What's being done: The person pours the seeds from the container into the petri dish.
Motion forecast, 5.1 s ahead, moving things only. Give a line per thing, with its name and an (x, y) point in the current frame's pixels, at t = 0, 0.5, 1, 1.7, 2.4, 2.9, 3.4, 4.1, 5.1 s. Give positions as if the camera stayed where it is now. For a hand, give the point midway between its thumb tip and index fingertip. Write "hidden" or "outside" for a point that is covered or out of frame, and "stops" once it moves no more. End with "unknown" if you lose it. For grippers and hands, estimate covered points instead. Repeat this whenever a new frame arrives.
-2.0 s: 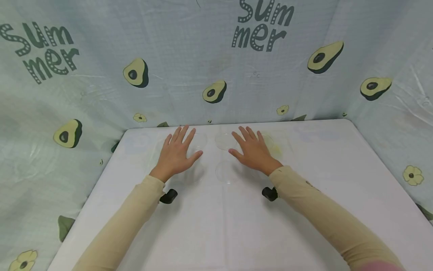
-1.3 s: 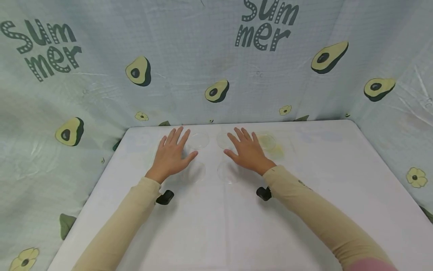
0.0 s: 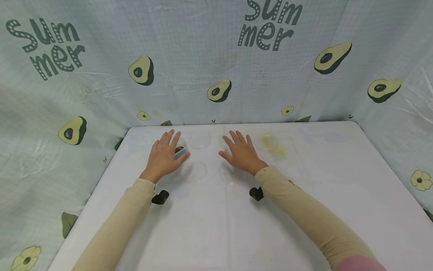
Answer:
left hand: (181, 143) (178, 143) (175, 142) stops

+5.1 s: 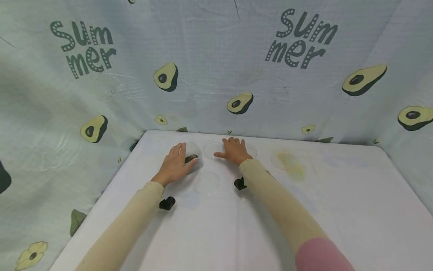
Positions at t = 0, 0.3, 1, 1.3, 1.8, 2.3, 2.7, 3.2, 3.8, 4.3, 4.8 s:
small clear plastic container: (191, 156) (191, 156) (191, 156) (191, 156) (189, 156) (188, 153) (189, 150) (188, 145) (193, 140) stops
pile of dark seeds: (191, 158) (191, 158) (191, 158) (191, 158) (189, 159) (188, 157) (188, 153) (188, 148) (192, 144) stops
left hand: (188, 151) (188, 151) (188, 151) (187, 151) (180, 155) (182, 154) (182, 151) (182, 144) (186, 139) stops

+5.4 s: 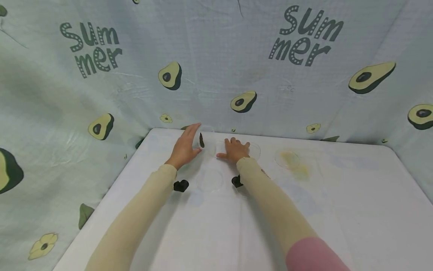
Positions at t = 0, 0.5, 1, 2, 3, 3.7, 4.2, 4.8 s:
small clear plastic container: (205, 138) (210, 138) (212, 139) (216, 139) (214, 139) (210, 137) (203, 135) (191, 139)
pile of dark seeds: (202, 141) (205, 140) (210, 143) (213, 144) (219, 149) stops
left hand: (198, 137) (205, 137) (209, 137) (212, 135) (211, 134) (203, 134) (195, 135) (186, 138)

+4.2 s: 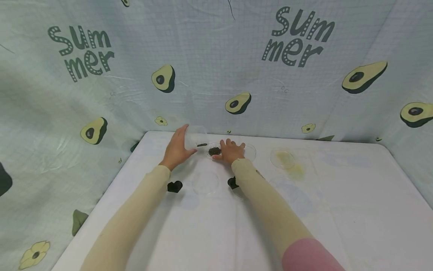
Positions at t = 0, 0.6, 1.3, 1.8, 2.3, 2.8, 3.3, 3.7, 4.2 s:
small clear plastic container: (198, 137) (186, 142) (182, 149) (180, 151) stops
left hand: (190, 137) (181, 140) (174, 146) (173, 148) (175, 146) (177, 146) (181, 147) (188, 148) (194, 153)

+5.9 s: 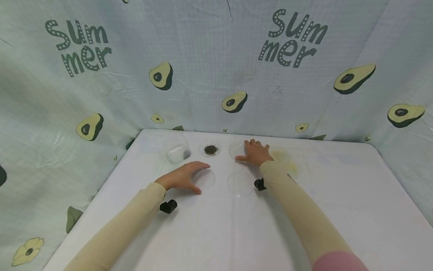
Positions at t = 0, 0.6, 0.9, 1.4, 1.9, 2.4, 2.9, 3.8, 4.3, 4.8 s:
clear petri dish lid: (203, 179) (204, 172) (206, 167) (208, 162) (208, 157) (210, 152) (211, 149) stops
left hand: (203, 179) (204, 170) (205, 166) (207, 160) (208, 157) (210, 153) (212, 151) unknown

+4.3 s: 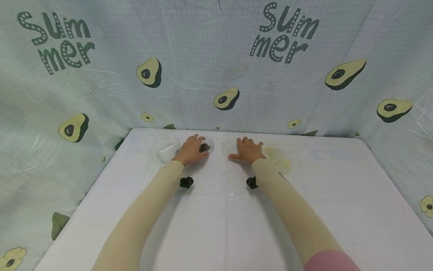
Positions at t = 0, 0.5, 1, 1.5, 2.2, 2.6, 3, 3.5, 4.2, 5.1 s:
small clear plastic container: (168, 150) (168, 150) (168, 150) (168, 150) (169, 148) (169, 147) (169, 147) (170, 145) (180, 137) (204, 135)
left hand: (204, 145) (198, 141) (187, 140) (178, 141) (166, 142) (162, 143) (162, 144) (162, 142) (174, 134) (197, 131)

